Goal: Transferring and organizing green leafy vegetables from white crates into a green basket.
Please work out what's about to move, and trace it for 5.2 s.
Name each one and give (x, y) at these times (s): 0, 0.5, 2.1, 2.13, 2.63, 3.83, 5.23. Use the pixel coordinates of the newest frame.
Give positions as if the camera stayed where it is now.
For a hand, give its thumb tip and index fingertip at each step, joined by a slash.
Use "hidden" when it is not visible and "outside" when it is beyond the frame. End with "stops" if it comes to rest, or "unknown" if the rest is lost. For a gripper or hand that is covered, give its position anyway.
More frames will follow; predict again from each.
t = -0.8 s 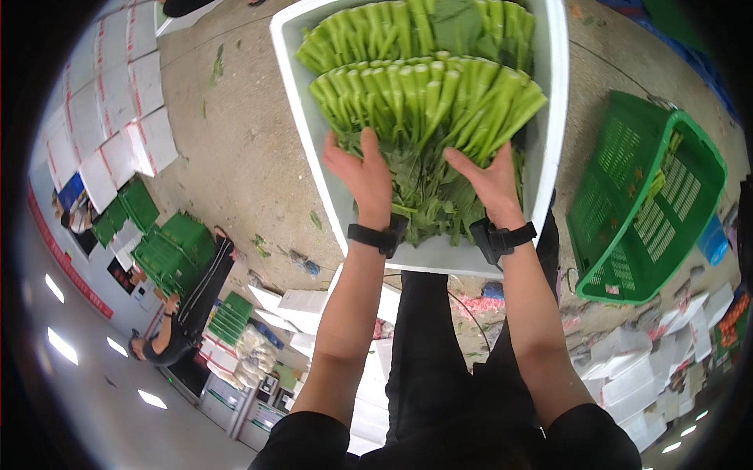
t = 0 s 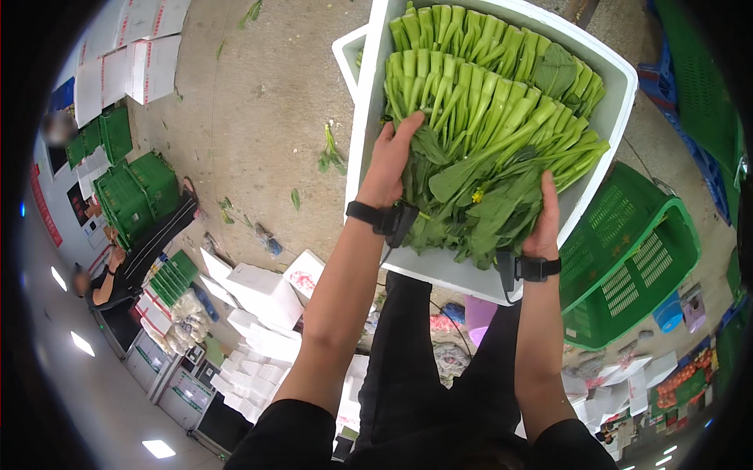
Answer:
left hand: (418, 114)/(419, 119) (417, 123)/(439, 128) (424, 155)/(370, 138) (424, 152)/(372, 137) (446, 141)/(402, 133) (415, 170)/(418, 149) (427, 126)/(397, 101)
right hand: (547, 173)/(524, 161) (554, 176)/(529, 161) (546, 184)/(527, 170) (545, 184)/(527, 170) (545, 182)/(524, 168) (424, 186)/(476, 138) (536, 182)/(529, 172)

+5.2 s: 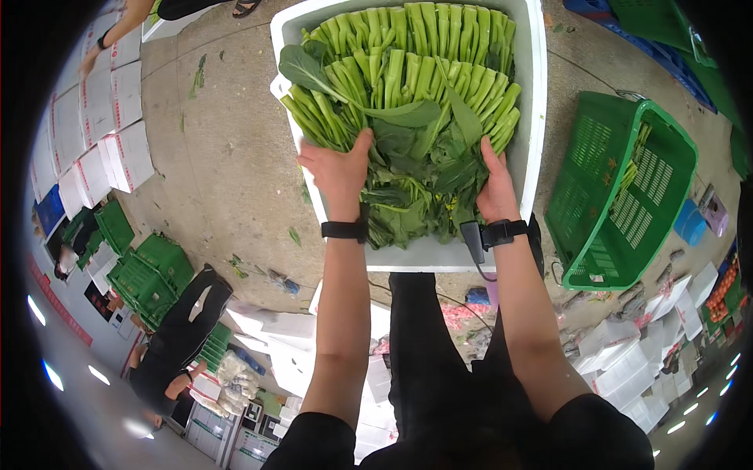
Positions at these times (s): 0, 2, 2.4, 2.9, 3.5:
bunch of leafy green choy sum: (412, 143) (407, 139) (406, 139) (412, 136) (437, 183)
left hand: (360, 127)/(328, 117) (358, 142)/(336, 143) (360, 133)/(365, 133) (349, 117)/(369, 113) (397, 237)/(403, 216)
right hand: (487, 139)/(483, 132) (482, 145)/(466, 141) (469, 143)/(451, 140) (471, 101)/(444, 102) (457, 239)/(474, 204)

